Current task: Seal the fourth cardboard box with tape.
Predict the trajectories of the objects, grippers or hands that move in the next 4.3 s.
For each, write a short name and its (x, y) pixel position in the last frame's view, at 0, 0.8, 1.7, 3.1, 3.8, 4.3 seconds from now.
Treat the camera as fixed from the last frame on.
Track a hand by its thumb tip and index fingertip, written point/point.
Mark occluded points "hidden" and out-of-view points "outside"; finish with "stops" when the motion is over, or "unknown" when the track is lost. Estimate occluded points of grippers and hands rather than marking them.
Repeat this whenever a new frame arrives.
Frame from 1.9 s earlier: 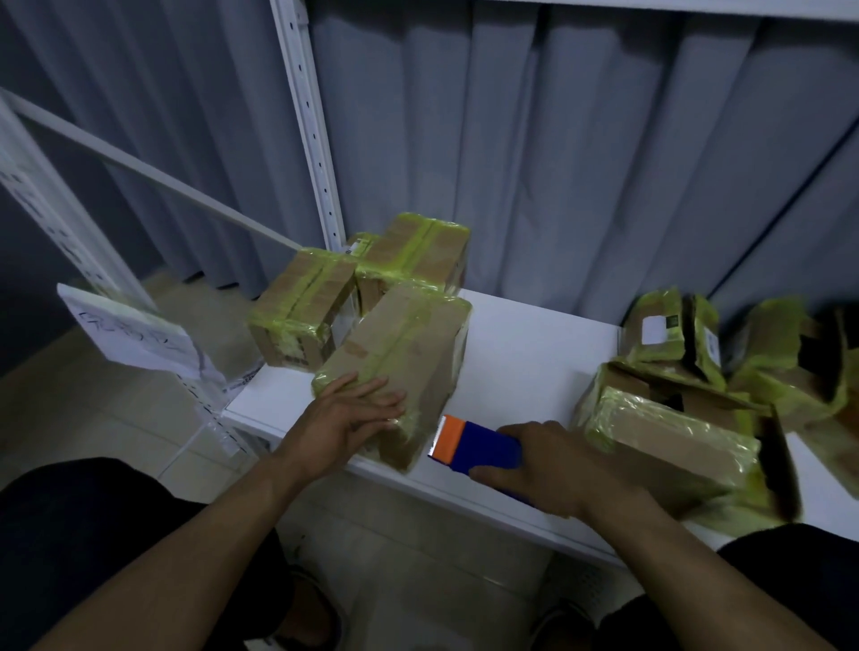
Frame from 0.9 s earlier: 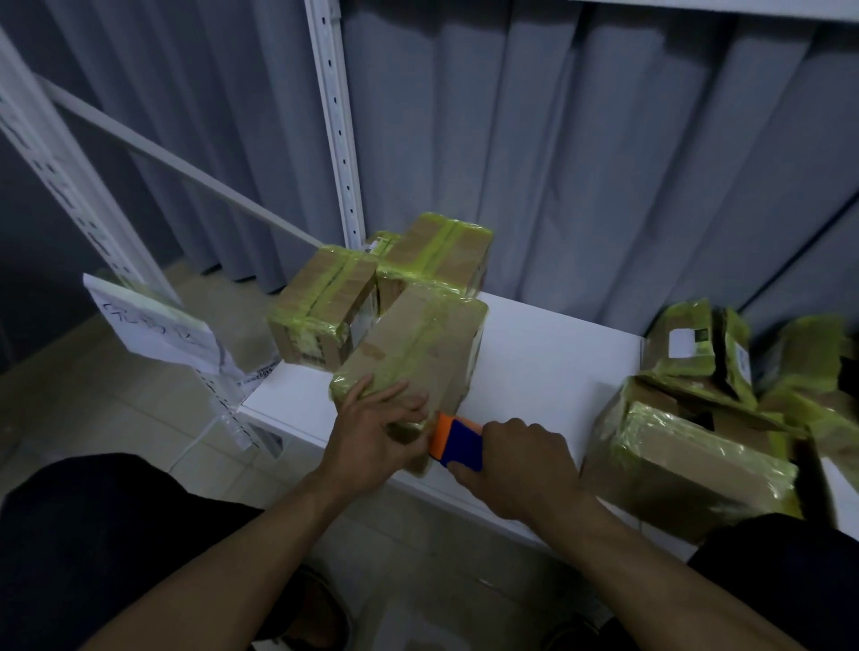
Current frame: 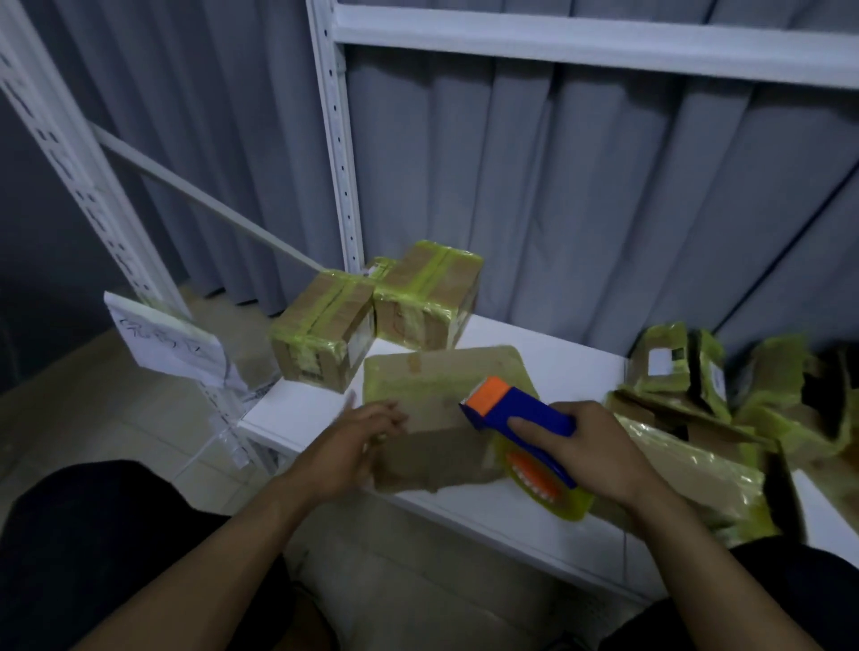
blue and orange tape dispenser: (526, 430) (541, 429) (472, 463) (477, 462) (447, 440) (443, 440)
long taped cardboard box: (443, 416) (425, 393) (430, 381) stops
left hand: (379, 447)/(406, 429) (469, 461)/(448, 401) (403, 428)/(416, 431) (359, 417)/(363, 420) (353, 417)/(356, 419) (376, 422)/(382, 423)
right hand: (514, 418)/(538, 446) (531, 422)/(541, 439) (473, 483)/(466, 438) (478, 471)/(473, 442) (434, 437)/(457, 426) (426, 435)/(458, 416)

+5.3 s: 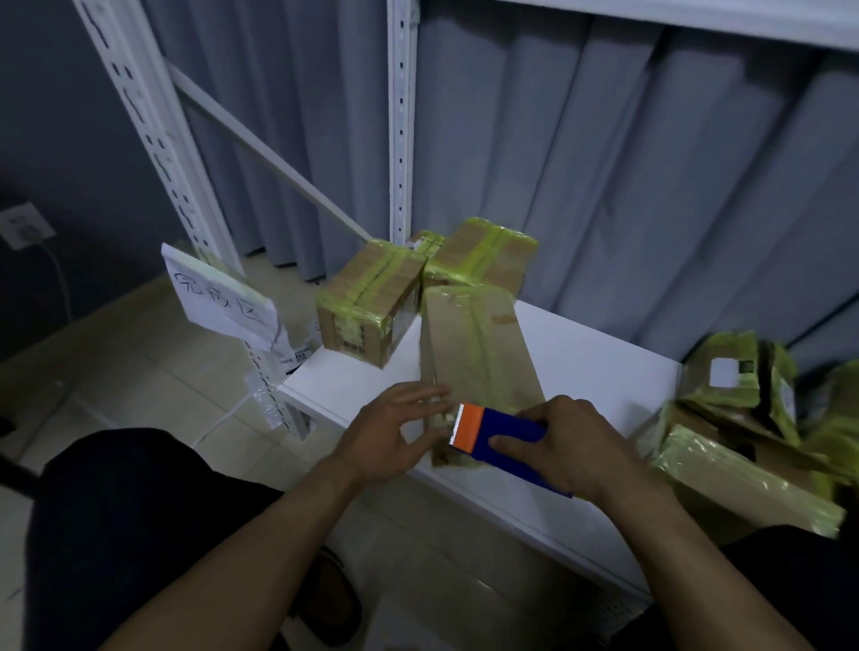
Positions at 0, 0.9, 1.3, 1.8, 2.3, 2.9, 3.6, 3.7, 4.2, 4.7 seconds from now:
blue and orange tape dispenser: (505, 440) (540, 438) (521, 427) (526, 418) (528, 419) (553, 411) (538, 413) (538, 414) (540, 418) (560, 433)
long taped cardboard box: (478, 366) (478, 366) (471, 366) (470, 364) (469, 364) (463, 363) (458, 359) (459, 359) (459, 358) (457, 365)
left hand: (448, 428)/(453, 393) (437, 422)/(446, 400) (425, 410)/(452, 386) (441, 410)/(451, 393) (435, 406)/(439, 391) (426, 400)/(430, 399) (437, 400)/(455, 387) (443, 402)/(457, 388) (462, 405)/(471, 390) (452, 407)/(465, 399)
right hand: (492, 436)/(513, 417) (531, 436)/(547, 416) (509, 424)/(536, 412) (523, 459)/(508, 385) (530, 451)/(503, 385) (556, 438)/(528, 378) (537, 442)/(512, 386) (536, 444)/(512, 387) (541, 451)/(519, 386) (564, 462)/(535, 399)

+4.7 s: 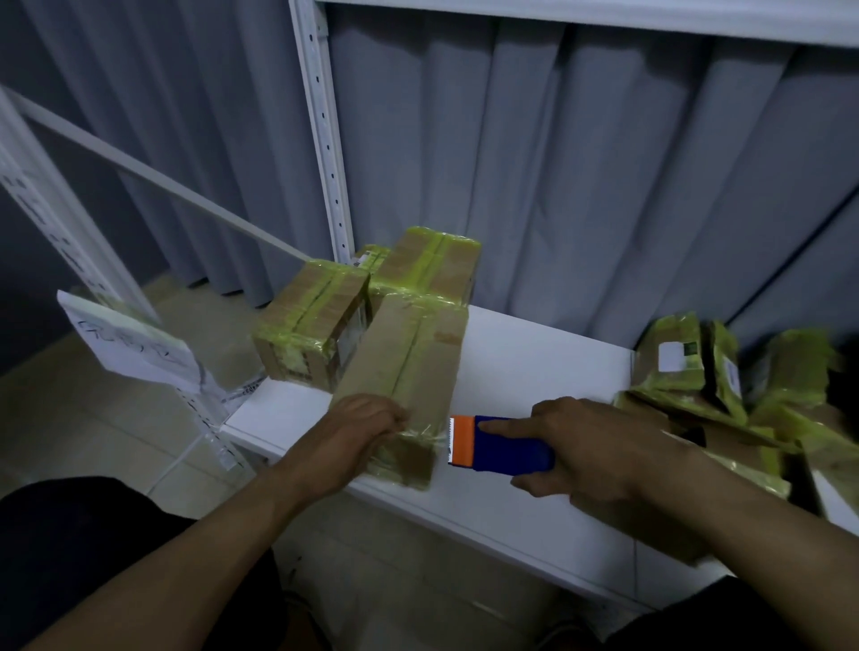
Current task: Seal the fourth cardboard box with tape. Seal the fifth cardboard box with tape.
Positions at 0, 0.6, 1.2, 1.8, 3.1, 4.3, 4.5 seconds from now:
blue and orange tape dispenser: (503, 447) (514, 461) (526, 456) (480, 455) (497, 419) (815, 400) (789, 395)
long taped cardboard box: (404, 383) (407, 382) (409, 383) (406, 378) (374, 372) (361, 358) (361, 358)
small taped cardboard box: (678, 481) (678, 481) (678, 481) (678, 481) (678, 481) (699, 487) (687, 485)
left hand: (394, 432)/(408, 420) (418, 445)/(427, 429) (423, 445)/(426, 431) (435, 443)/(421, 433) (404, 412)/(397, 364) (674, 483)/(652, 422) (668, 487)/(629, 434)
right hand: (510, 478)/(476, 413) (521, 499)/(487, 424) (531, 486)/(502, 420) (473, 483)/(460, 430) (487, 447)/(486, 383) (789, 418)/(826, 359) (766, 408)/(797, 353)

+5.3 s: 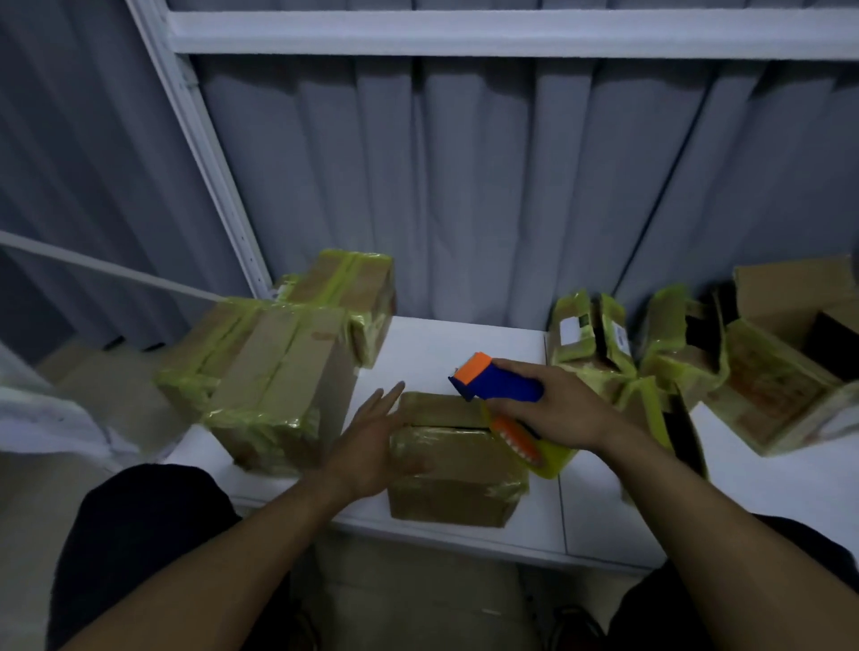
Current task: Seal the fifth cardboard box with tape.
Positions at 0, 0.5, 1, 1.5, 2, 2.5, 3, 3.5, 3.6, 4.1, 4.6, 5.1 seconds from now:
blue and orange tape dispenser: (505, 399) (483, 393) (474, 397) (477, 394) (481, 395) (482, 386) (482, 401) (477, 406) stops
left hand: (441, 465)/(433, 398) (449, 457)/(434, 395) (421, 421)/(435, 405) (407, 374)/(419, 379) (421, 396)/(432, 400) (403, 378)/(407, 386) (370, 404)/(373, 413) (391, 441)/(401, 446) (398, 438)/(407, 444) (406, 439)/(391, 428) (417, 403)/(425, 440) (423, 409)/(429, 427)
right hand: (491, 397)/(493, 355) (474, 403)/(471, 352) (464, 416)/(455, 360) (474, 417)/(457, 360) (481, 419)/(463, 360) (483, 411)/(464, 351) (468, 420)/(458, 369) (457, 415)/(448, 378) (455, 416)/(447, 378) (445, 422)/(443, 384) (444, 420)/(444, 378) (463, 421)/(447, 378)

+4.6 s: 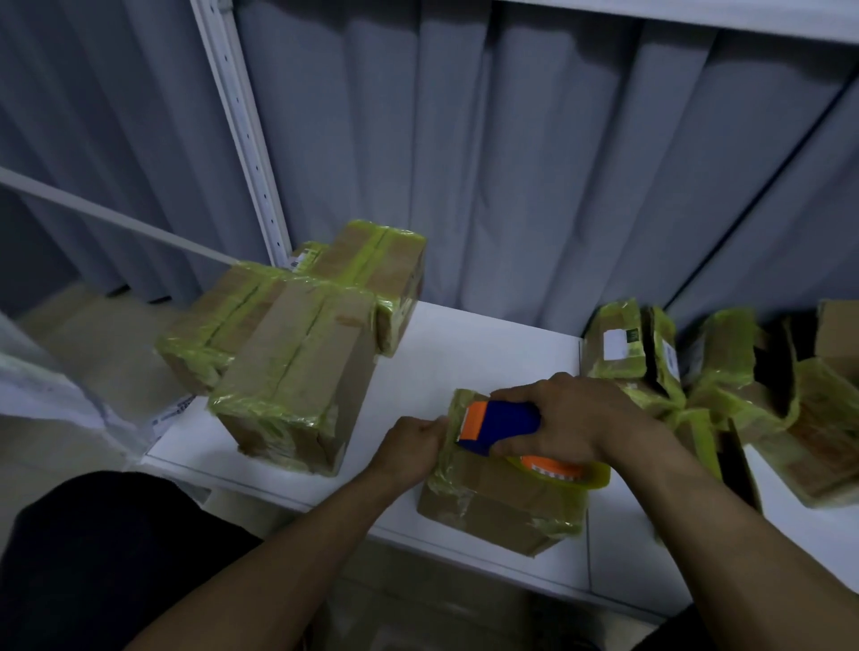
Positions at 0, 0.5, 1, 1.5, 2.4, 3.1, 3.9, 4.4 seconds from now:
blue and orange tape dispenser: (518, 431) (524, 432) (562, 454) (509, 430) (502, 426) (530, 439) (527, 451) (575, 470)
small taped cardboard box: (502, 482) (503, 483) (509, 489) (459, 467) (461, 456) (464, 461) (471, 462) (471, 457)
left hand: (449, 413)/(454, 455) (454, 420)/(459, 440) (463, 418)/(463, 437) (421, 397)/(434, 419) (444, 478)/(445, 397) (448, 477)/(449, 398) (466, 491)/(470, 409) (459, 481)/(462, 410)
right hand: (488, 447)/(486, 391) (511, 451)/(492, 394) (544, 468)/(528, 415) (484, 427)/(476, 385) (526, 458)/(491, 402) (538, 469)/(522, 425) (506, 440)/(482, 424) (563, 463)/(530, 445)

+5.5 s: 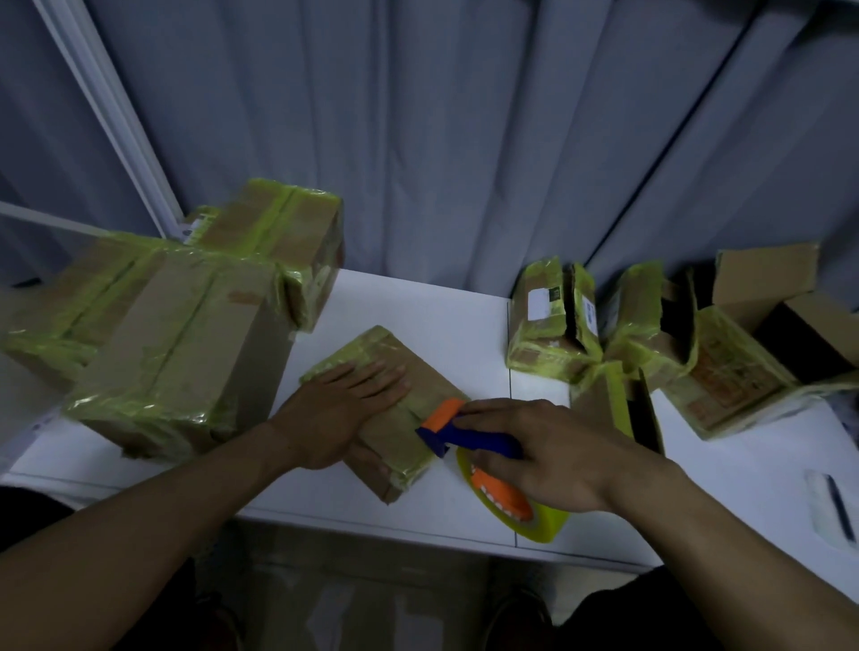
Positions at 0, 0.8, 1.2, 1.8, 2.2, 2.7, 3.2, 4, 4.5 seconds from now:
blue and orange tape dispenser: (489, 454) (490, 460) (492, 473) (534, 514) (514, 517) (473, 486) (472, 485) (484, 473) (522, 439)
small taped cardboard box: (383, 409) (383, 392) (387, 389) (390, 392) (392, 393) (387, 386) (390, 385) (385, 378) (396, 368)
left hand: (386, 454)/(403, 378) (414, 460)/(417, 378) (419, 474)/(433, 393) (419, 475)/(435, 393) (459, 440)/(433, 375) (444, 438)/(424, 387) (440, 420)/(429, 378) (445, 425)/(423, 380) (400, 433)/(419, 379)
right hand: (474, 450)/(445, 422) (481, 458)/(453, 424) (485, 475)/(459, 440) (529, 513)/(497, 470) (508, 521)/(479, 479) (463, 486)/(441, 451) (458, 470)/(434, 451) (463, 453)/(447, 439) (516, 476)/(497, 420)

